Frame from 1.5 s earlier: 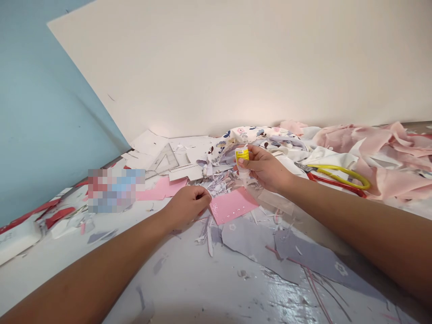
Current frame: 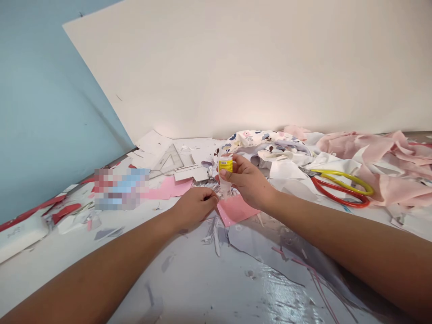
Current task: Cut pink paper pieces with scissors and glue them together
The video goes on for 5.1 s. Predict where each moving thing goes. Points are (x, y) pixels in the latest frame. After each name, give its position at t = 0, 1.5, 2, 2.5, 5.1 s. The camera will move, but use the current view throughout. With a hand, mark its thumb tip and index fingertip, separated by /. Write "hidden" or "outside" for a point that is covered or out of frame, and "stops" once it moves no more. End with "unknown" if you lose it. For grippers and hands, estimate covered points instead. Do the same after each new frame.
glue bottle with yellow label: (225, 173) (276, 171) (281, 188) (287, 204) hidden
right hand: (222, 171)/(223, 162) (274, 167)/(283, 164) unknown

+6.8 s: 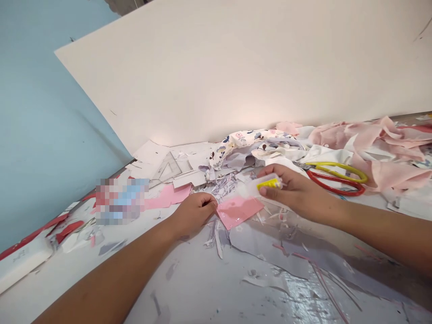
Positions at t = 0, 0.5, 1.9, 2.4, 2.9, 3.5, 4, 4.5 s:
glue bottle with yellow label: (263, 187) (249, 199) (250, 200) (259, 194) (269, 181) (277, 187) (276, 192) (278, 195)
right hand: (261, 186)/(261, 180) (252, 202)/(252, 194) (252, 203)/(253, 195) (256, 198)/(258, 187) (263, 187)/(266, 178) (273, 189)/(274, 184) (272, 193)/(272, 187) (275, 197)/(275, 191)

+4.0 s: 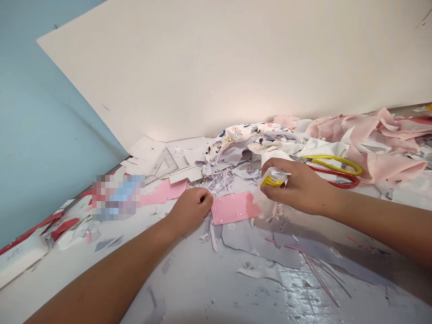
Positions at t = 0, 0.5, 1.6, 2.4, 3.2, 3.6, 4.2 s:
glue bottle with yellow label: (271, 185) (272, 188) (248, 203) (251, 189) (243, 195) (244, 203) (270, 180)
right hand: (266, 187)/(266, 181) (270, 191)/(270, 184) (248, 206)/(247, 198) (250, 191)/(250, 183) (242, 200)/(242, 191) (242, 206)/(244, 201) (263, 181)/(266, 179)

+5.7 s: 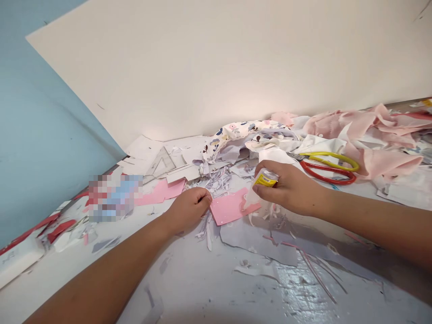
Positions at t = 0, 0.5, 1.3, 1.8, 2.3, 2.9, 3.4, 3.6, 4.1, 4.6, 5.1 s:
glue bottle with yellow label: (261, 186) (272, 170) (272, 167) (270, 167) (265, 187) (269, 183) (270, 179) (266, 184) (266, 180) (269, 183) (270, 154)
pink paper rectangle: (234, 206) (235, 208) (235, 207) (238, 210) (237, 211) (237, 209) (237, 208) (237, 209) (236, 208) (236, 207) (226, 195)
right hand: (258, 187)/(259, 183) (262, 167)/(271, 171) (266, 163)/(275, 168) (265, 159)/(280, 168) (263, 193)/(257, 180) (266, 190)/(261, 177) (268, 183)/(263, 171) (262, 188)/(258, 176) (263, 181)/(262, 171) (266, 183)/(265, 177) (268, 156)/(271, 147)

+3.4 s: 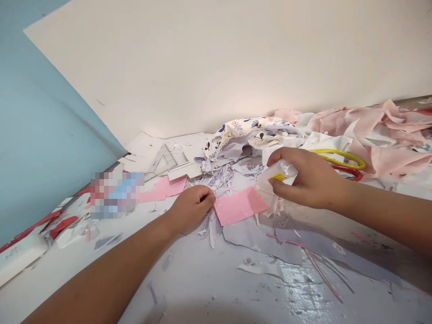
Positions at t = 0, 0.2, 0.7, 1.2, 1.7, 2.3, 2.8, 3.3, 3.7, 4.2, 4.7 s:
glue bottle with yellow label: (275, 176) (271, 182) (271, 178) (273, 181) (276, 152) (266, 159) (252, 168) (263, 162) (271, 156) (256, 167) (255, 167)
pink paper rectangle: (240, 206) (240, 207) (239, 206) (239, 205) (229, 193) (237, 202) (238, 203) (237, 204) (237, 204) (237, 202) (236, 199)
left hand: (212, 197)/(207, 207) (212, 197)/(207, 207) (212, 197)/(207, 208) (212, 197)/(207, 208) (210, 198)/(206, 208) (211, 198)/(207, 208) (210, 198)/(207, 209) (211, 199)/(207, 209) (211, 198)/(207, 208) (211, 193)/(213, 200) (209, 188)/(211, 195)
right hand: (273, 180)/(268, 168) (267, 186)/(262, 173) (267, 179)/(266, 168) (271, 181)/(270, 175) (273, 153)/(277, 144) (261, 174)/(267, 162) (256, 179)/(262, 174) (257, 170)/(257, 162) (261, 165)/(265, 156) (256, 179)/(260, 159) (290, 165)/(295, 159)

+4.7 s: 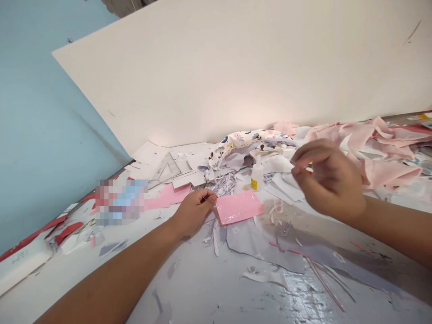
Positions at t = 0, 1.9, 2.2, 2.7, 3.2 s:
lilac flower-print fabric piece: (259, 243) (264, 200) (268, 193) stops
right hand: (290, 176)/(293, 170) (270, 178)/(278, 181) (276, 172)/(280, 175) (275, 174)/(285, 177) (275, 177)/(280, 178)

